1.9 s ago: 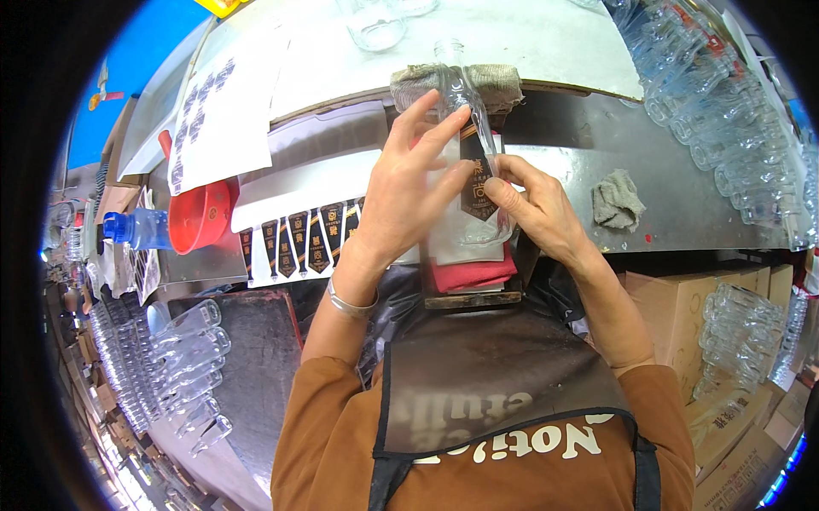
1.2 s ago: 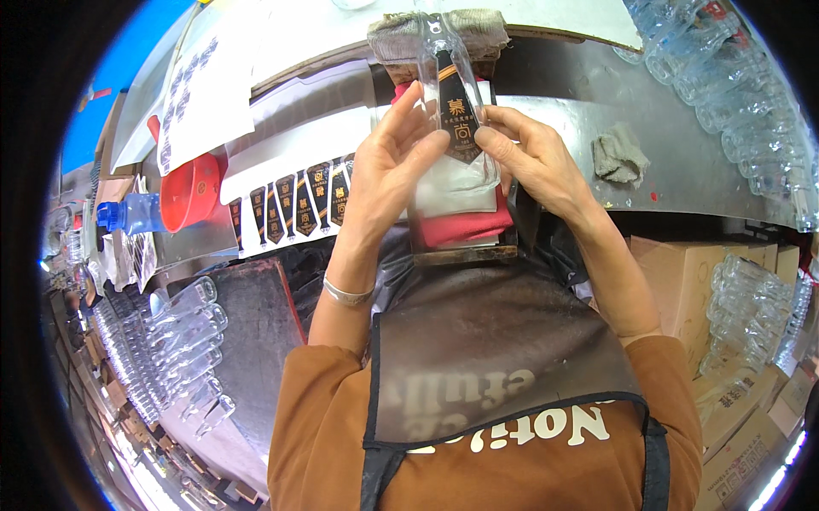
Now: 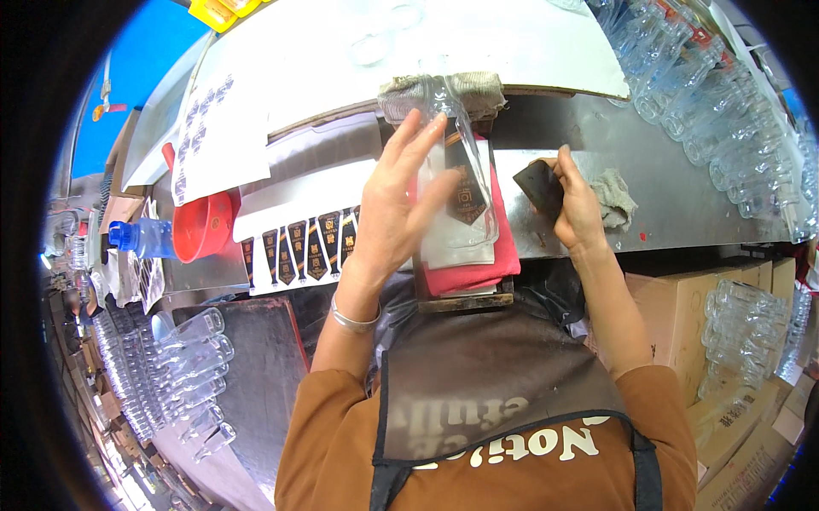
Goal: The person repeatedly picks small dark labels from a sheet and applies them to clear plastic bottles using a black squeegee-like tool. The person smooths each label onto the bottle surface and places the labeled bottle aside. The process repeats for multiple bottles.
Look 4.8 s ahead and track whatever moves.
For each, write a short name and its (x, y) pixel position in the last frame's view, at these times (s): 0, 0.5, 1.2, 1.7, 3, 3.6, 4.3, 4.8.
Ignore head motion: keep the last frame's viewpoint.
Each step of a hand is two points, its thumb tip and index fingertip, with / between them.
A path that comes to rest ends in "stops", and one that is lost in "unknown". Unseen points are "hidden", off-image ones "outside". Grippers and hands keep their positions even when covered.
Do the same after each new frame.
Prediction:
black squeegee: (537, 188) (531, 184) (465, 90) (519, 115) (461, 137) (525, 292) (520, 275) (509, 256)
black tie-shaped label: (463, 181) (465, 179) (464, 182) (465, 185) (470, 227) (467, 230) (468, 187) (464, 170)
left hand: (451, 172)/(438, 119) (459, 179)/(448, 128) (457, 181)/(449, 128) (462, 160)/(452, 104) (459, 250)/(418, 160) (441, 203)/(408, 165) (459, 119)/(371, 68) (430, 143)/(393, 99)
right hand: (565, 143)/(536, 158) (548, 155)/(528, 149) (471, 76)/(455, 55) (536, 95)/(519, 79) (474, 135)/(454, 110) (492, 253)/(502, 246) (501, 217)/(498, 194) (480, 185)/(483, 164)

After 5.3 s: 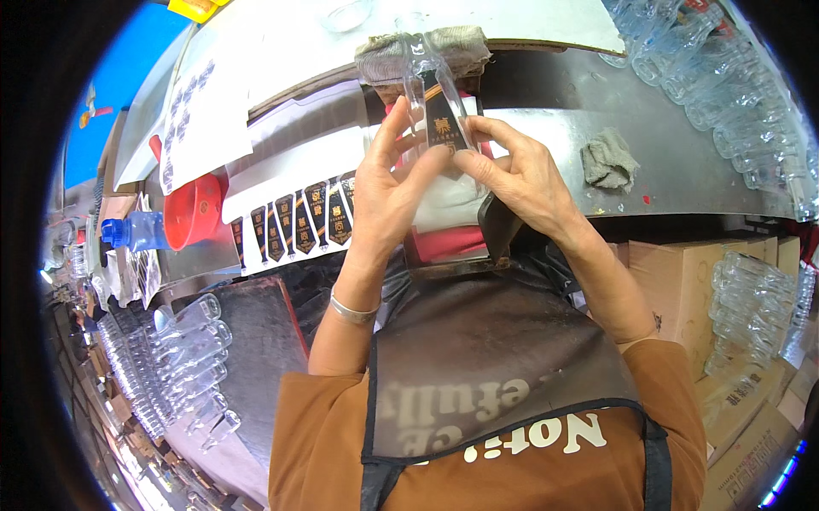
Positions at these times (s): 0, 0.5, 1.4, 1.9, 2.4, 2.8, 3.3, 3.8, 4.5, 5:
black squeegee: (499, 227) (501, 228) (507, 225) (462, 51) (510, 89) (496, 139) (491, 128) (530, 216) (513, 217) (512, 215)
black tie-shaped label: (442, 123) (443, 127) (446, 146) (454, 146) (453, 140) (450, 141) (451, 141) (446, 135) stops
left hand: (444, 152)/(406, 101) (447, 157)/(404, 102) (437, 128)/(424, 71) (441, 127)/(399, 64) (396, 79)/(414, 93) (406, 71)/(435, 101) (409, 67)/(442, 91) (405, 75)/(437, 91) (432, 166)/(411, 124) (435, 164)/(409, 124)
right hand: (458, 158)/(465, 129) (464, 159)/(469, 125) (468, 152)/(467, 126) (466, 39)/(458, 18) (487, 28)/(477, 54) (428, 67)/(453, 103) (419, 63)/(462, 98) (475, 148)/(480, 156) (467, 157)/(475, 151) (470, 155)/(472, 152)

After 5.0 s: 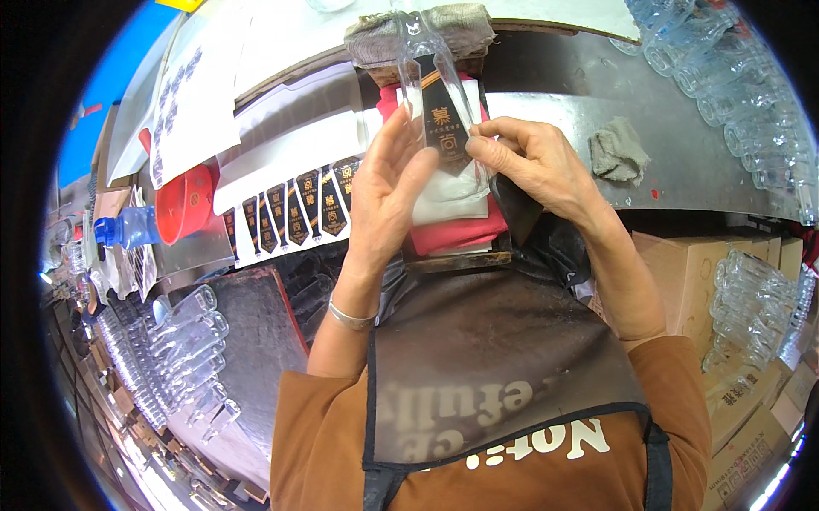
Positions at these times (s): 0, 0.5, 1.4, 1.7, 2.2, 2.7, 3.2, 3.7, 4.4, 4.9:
black squeegee: (514, 208) (473, 42) (508, 237) (498, 196) (514, 51) (501, 131) (503, 132) (458, 34) (472, 43) (462, 60)
left hand: (432, 153)/(405, 109) (438, 155)/(408, 108) (451, 206)/(381, 113) (449, 212)/(381, 117) (404, 57)/(417, 86) (389, 57)/(427, 87) (400, 40)/(431, 87) (419, 103)/(383, 77) (464, 209)/(374, 109) (454, 197)/(384, 108)
right hand: (470, 144)/(473, 139) (483, 47)/(469, 15) (504, 192)/(480, 186) (517, 186)/(494, 166) (526, 18)/(495, 19) (430, 54)/(459, 94) (428, 67)/(446, 93) (470, 23)/outside (474, 62)/(456, 38) (478, 55)/(458, 29)

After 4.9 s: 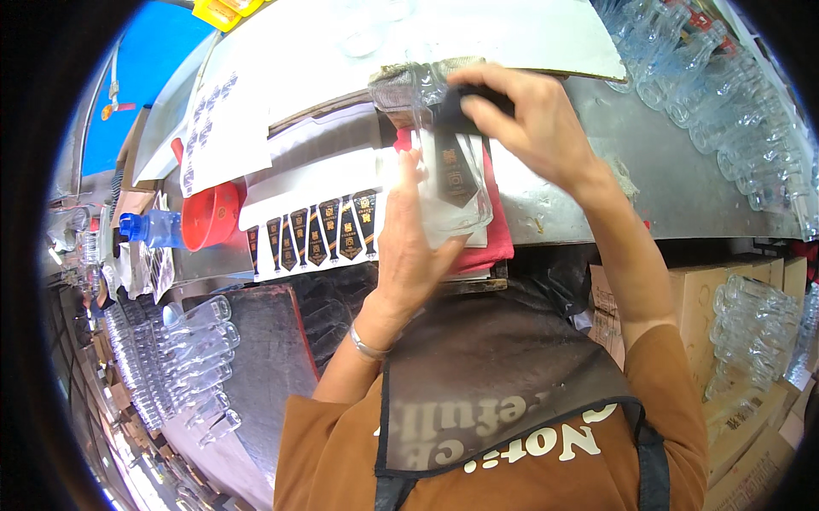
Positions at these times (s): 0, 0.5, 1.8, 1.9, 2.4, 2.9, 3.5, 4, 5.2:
black squeegee: (463, 110) (547, 213) (545, 249) (544, 249) (543, 249) (537, 257) (527, 285) hidden hidden
transparent barcode label: hidden hidden hidden hidden hidden (215, 148) (217, 163) (212, 162) (444, 173)
white sheet of barcode labels: (227, 118) (227, 118) (212, 133) (214, 121) (228, 116) stops
left hand: (459, 230)/(400, 149) (471, 230)/(393, 149) (268, 149)/(240, 121) (264, 132)/(236, 108) (231, 126)/(207, 127) (237, 166)/(221, 151) (224, 174)/(221, 166) (232, 163)/(212, 154) (447, 217)/(454, 173)
right hand: (476, 105)/(461, 82) (536, 170)/(507, 183) (525, 175)/(526, 164) (521, 177)/(522, 165) (520, 185)/(521, 172) (516, 194)/(516, 174) (494, 240)/(496, 177) (486, 228)/(488, 171) (476, 229)/(480, 170)

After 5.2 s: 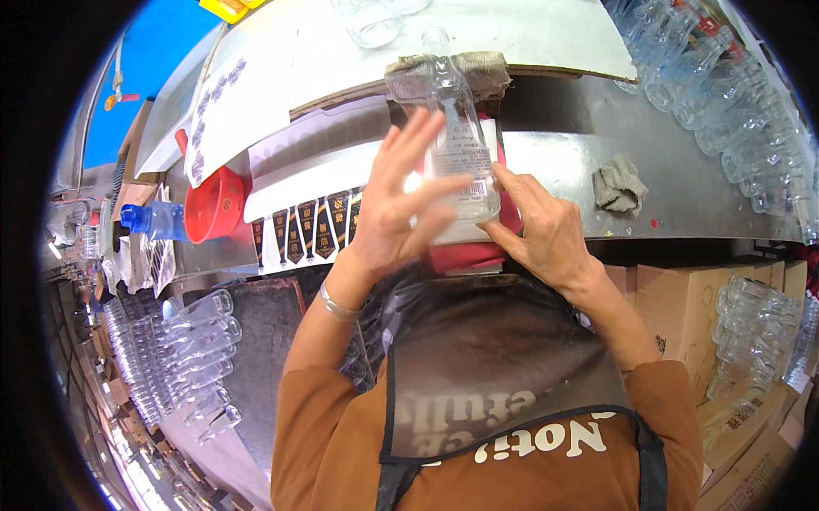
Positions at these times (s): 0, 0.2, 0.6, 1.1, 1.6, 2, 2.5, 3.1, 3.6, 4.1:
black squeegee: hidden hidden hidden (523, 225) (554, 168) (509, 143) (526, 109) (479, 76) (477, 140) (460, 135)
transparent barcode label: (463, 164) (464, 159) (460, 149) (461, 152) (466, 152) (467, 156) (463, 154) (476, 152) (463, 157) (472, 165)
left hand: (465, 208)/(472, 164) (464, 176)/(461, 124) (440, 161)/(438, 116) (454, 174)/(447, 130) (456, 176)/(448, 131) (457, 175)/(451, 130) (468, 215)/(421, 134) (472, 220)/(389, 152) (455, 225)/(384, 155) (467, 224)/(392, 156)
right hand: (490, 222)/(497, 162) (491, 224)/(497, 162) (495, 157)/(486, 143) (474, 164)/(477, 138) (544, 117)/(523, 124) (518, 138)/(506, 112) (507, 130)/(491, 104) (452, 118)/(442, 95) (505, 147)/(494, 130) (486, 134)/(469, 108)

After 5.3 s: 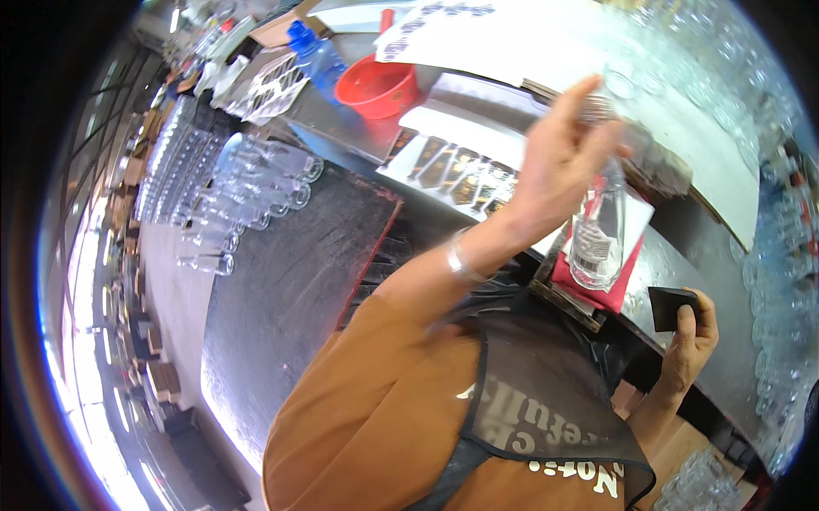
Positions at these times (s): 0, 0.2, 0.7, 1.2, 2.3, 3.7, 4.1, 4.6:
clear bottle: (599, 204) (391, 161) (299, 167) hidden hidden hidden hidden hidden
black squeegee: (669, 308) (675, 285) (639, 255) (754, 349) (647, 289) (636, 312) (652, 317) (646, 321)
transparent barcode label: (592, 245) (418, 182) hidden hidden hidden hidden hidden hidden
left hand: (612, 129)/(593, 78) (348, 112)/(322, 85) (283, 151)/(264, 146) (282, 119)/(254, 115) (633, 206)/(625, 169) (449, 106)/(438, 78) (396, 83)/(385, 85) (479, 147)/(492, 132)
right hand: (682, 308)/(684, 292) (687, 284)/(686, 267) (649, 247)/(648, 229) (787, 314)/(778, 305) (665, 227)/(681, 200) (657, 262)/(658, 240) (679, 264)/(673, 252) (670, 270)/(666, 258)

